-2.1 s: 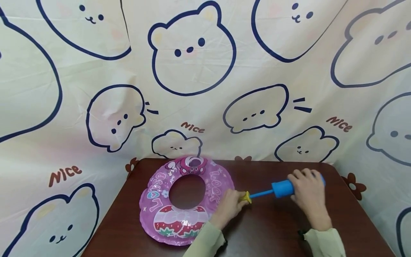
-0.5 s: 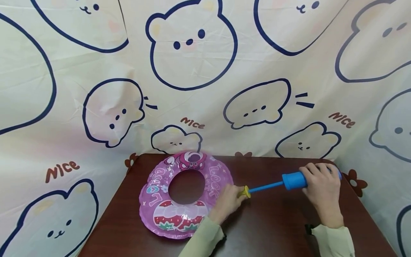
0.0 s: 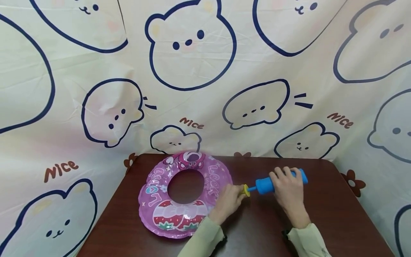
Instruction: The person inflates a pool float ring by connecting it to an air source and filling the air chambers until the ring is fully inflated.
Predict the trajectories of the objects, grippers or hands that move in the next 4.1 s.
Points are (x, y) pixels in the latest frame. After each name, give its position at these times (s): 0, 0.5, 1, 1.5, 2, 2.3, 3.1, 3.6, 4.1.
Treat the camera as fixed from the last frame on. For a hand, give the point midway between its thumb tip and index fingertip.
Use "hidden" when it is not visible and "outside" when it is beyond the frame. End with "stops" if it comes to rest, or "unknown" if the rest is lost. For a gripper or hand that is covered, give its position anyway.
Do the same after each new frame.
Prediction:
blue hand air pump with yellow nozzle: (268, 185) (265, 187) (280, 184) (260, 189) (283, 182) (291, 182) (260, 189) (285, 184) (262, 190)
right hand: (270, 179) (265, 182) (282, 180) (260, 184) (289, 178) (295, 178) (261, 185) (288, 180) (263, 185)

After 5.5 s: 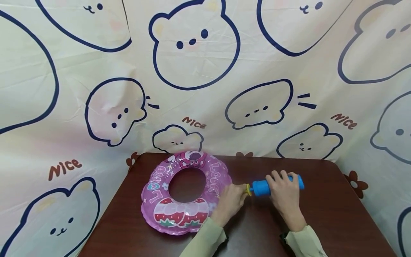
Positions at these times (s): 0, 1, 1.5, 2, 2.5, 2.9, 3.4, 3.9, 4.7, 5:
blue hand air pump with yellow nozzle: (265, 187) (281, 184) (261, 188) (285, 183) (272, 185) (260, 188) (286, 179) (268, 184) (284, 180) (284, 181)
right hand: (265, 183) (283, 179) (262, 185) (290, 180) (274, 182) (262, 183) (288, 176) (270, 179) (289, 177) (287, 177)

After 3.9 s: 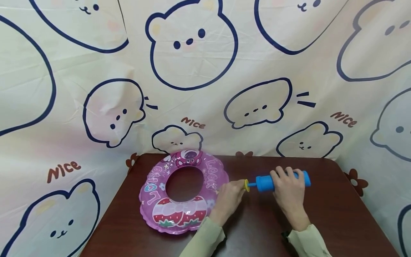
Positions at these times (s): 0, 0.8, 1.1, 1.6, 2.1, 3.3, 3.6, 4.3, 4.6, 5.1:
blue hand air pump with yellow nozzle: (268, 183) (284, 180) (284, 180) (261, 185) (268, 182) (258, 185) (270, 182) (277, 181) (265, 184) (267, 183)
right hand: (269, 178) (289, 176) (287, 176) (263, 181) (270, 179) (259, 182) (271, 179) (279, 176) (266, 180) (269, 180)

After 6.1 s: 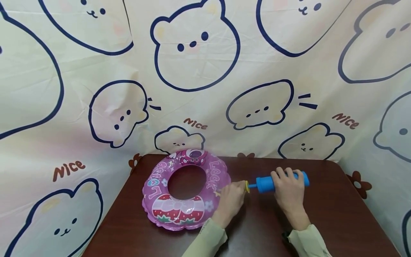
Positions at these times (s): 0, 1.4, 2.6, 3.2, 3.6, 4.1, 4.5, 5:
blue hand air pump with yellow nozzle: (268, 184) (270, 183) (280, 181) (260, 186) (276, 181) (290, 180) (271, 183) (261, 183)
right hand: (270, 180) (274, 179) (284, 178) (262, 182) (279, 178) (296, 175) (273, 178) (262, 179)

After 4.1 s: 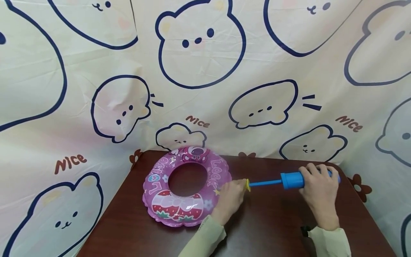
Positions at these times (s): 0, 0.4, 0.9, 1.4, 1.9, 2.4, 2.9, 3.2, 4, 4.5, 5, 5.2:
blue hand air pump with yellow nozzle: (292, 181) (272, 183) (262, 183) (288, 179) (276, 181) (260, 186) (286, 180) (285, 182) (261, 185) (287, 179) (290, 180) (282, 182)
right hand: (297, 177) (274, 179) (263, 179) (294, 174) (280, 177) (262, 182) (291, 177) (289, 178) (263, 181) (292, 175) (293, 178) (284, 179)

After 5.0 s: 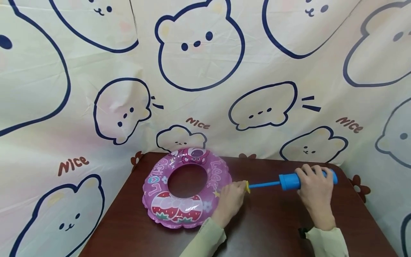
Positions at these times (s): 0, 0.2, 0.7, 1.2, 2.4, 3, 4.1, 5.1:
blue hand air pump with yellow nozzle: (290, 181) (282, 183) (262, 187) (262, 187) (266, 187) (277, 183) (270, 185) (292, 180)
right hand: (293, 179) (284, 180) (264, 182) (266, 184) (266, 184) (280, 179) (273, 180) (297, 176)

